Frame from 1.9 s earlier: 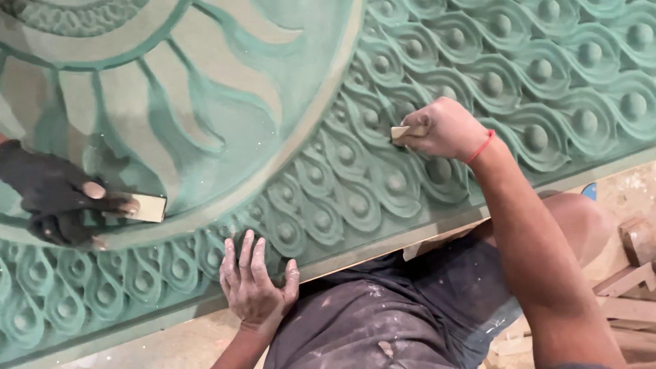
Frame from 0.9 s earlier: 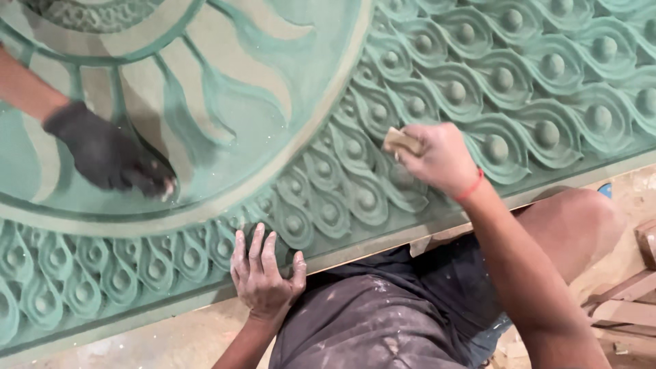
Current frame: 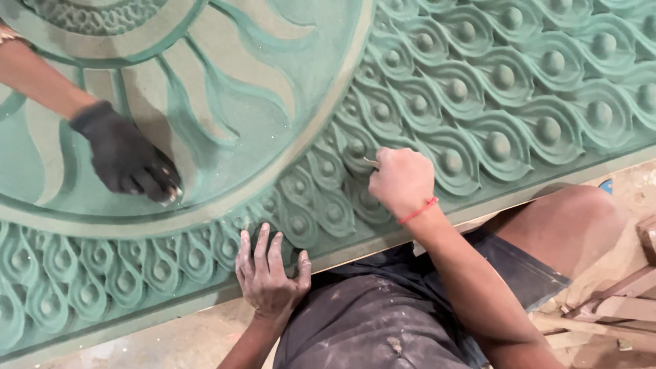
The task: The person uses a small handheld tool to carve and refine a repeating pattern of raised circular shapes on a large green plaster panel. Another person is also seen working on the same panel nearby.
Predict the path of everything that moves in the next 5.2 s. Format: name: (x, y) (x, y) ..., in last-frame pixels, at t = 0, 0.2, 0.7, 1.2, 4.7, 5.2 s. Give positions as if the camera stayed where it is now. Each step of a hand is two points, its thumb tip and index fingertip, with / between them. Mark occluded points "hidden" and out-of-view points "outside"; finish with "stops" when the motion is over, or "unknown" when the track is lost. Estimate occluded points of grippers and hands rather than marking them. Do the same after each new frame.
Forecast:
folded piece of sandpaper: (372, 162) (373, 163) (375, 161) (370, 164) (565, 101) (618, 85)
right hand: (381, 171)/(387, 169) (378, 167)/(384, 169) (378, 166)/(386, 168) (374, 168)/(381, 172) (556, 107)/(559, 99) (613, 93)/(621, 89)

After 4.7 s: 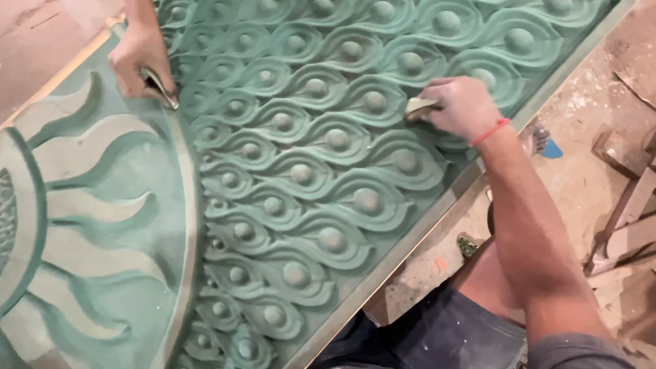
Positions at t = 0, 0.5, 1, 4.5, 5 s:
folded piece of sandpaper: (420, 107) (455, 70) (499, 71) (365, 101) (380, 120)
right hand: (417, 114)/(414, 107) (456, 78)/(460, 72) (491, 68)/(499, 73) (374, 103)/(371, 93) (384, 124)/(384, 120)

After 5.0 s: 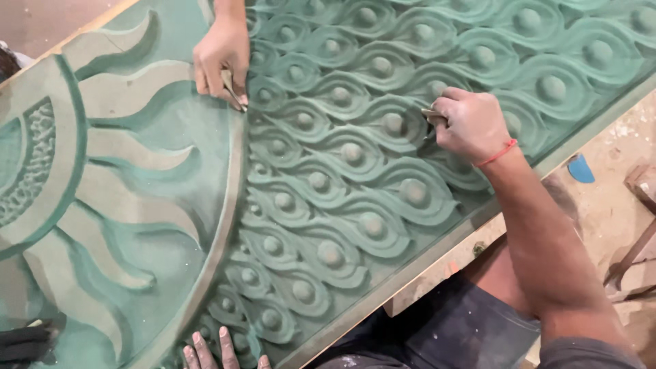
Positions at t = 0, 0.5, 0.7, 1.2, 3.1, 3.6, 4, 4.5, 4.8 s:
folded piece of sandpaper: (433, 114) (434, 113) (433, 109) (433, 107) (441, 125) (429, 137) (423, 147) (426, 125) (393, 148)
right hand: (436, 119)/(437, 114) (430, 117)/(440, 114) (427, 114)/(441, 116) (426, 111)/(437, 111) (452, 126)/(438, 125) (448, 139)/(431, 132) (445, 145)/(426, 142) (426, 132)/(415, 128) (412, 146)/(399, 143)

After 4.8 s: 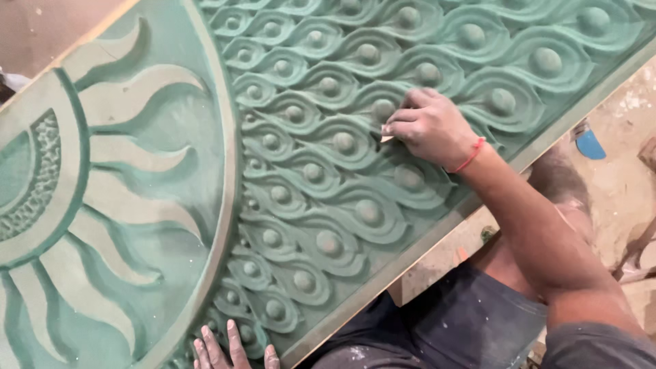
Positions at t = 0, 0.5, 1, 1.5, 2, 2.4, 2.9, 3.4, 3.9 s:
folded piece of sandpaper: (387, 135) (406, 115) (377, 126) (365, 112) (355, 110) (351, 108) (365, 108) (369, 99) (369, 104)
left hand: (271, 341)/(230, 323) (272, 341)/(231, 321) (273, 340)/(231, 321) (274, 337)/(231, 316) (265, 330)/(226, 309) (262, 326)/(224, 304) (268, 329)/(227, 308) (197, 164)/(143, 146) (196, 118)/(145, 91)
right hand: (407, 131)/(393, 130) (405, 124)/(403, 121) (390, 131)/(382, 127) (368, 117)/(374, 119) (361, 116)/(365, 116) (360, 112)/(363, 112) (371, 117)/(371, 115) (371, 106)/(373, 106) (372, 111)/(375, 109)

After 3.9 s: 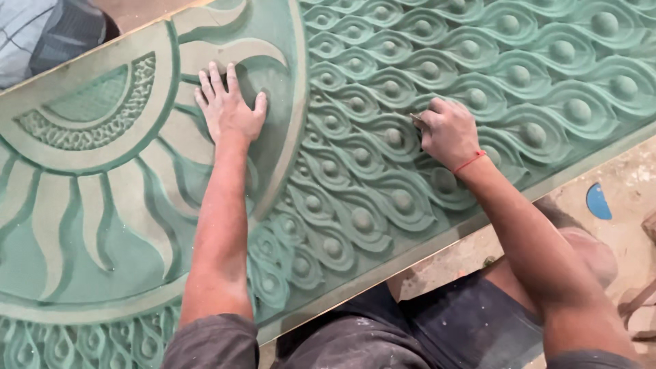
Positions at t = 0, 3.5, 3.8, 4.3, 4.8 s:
folded piece of sandpaper: (417, 119) hidden (440, 124) (418, 112) (408, 108)
left hand: (262, 97)/(227, 63) (281, 98)/(249, 61) (277, 101)/(247, 62) (271, 100)/(242, 62) (269, 100)/(240, 61)

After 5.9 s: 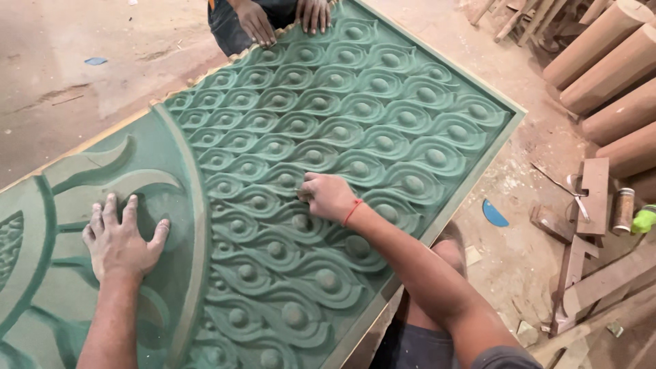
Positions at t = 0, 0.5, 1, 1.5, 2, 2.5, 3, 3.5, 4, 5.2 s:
folded piece of sandpaper: (303, 193) (318, 192) (314, 191) (324, 170) (313, 177) (333, 167) (352, 175) (348, 167) (339, 168) (320, 172)
right hand: (313, 198)/(306, 195) (323, 200)/(316, 197) (316, 196)/(308, 192) (319, 182)/(318, 177) (316, 183)/(316, 171) (331, 179)/(335, 165) (343, 182)/(350, 169) (349, 181)/(353, 169) (336, 179)/(348, 167) (321, 175)/(317, 169)

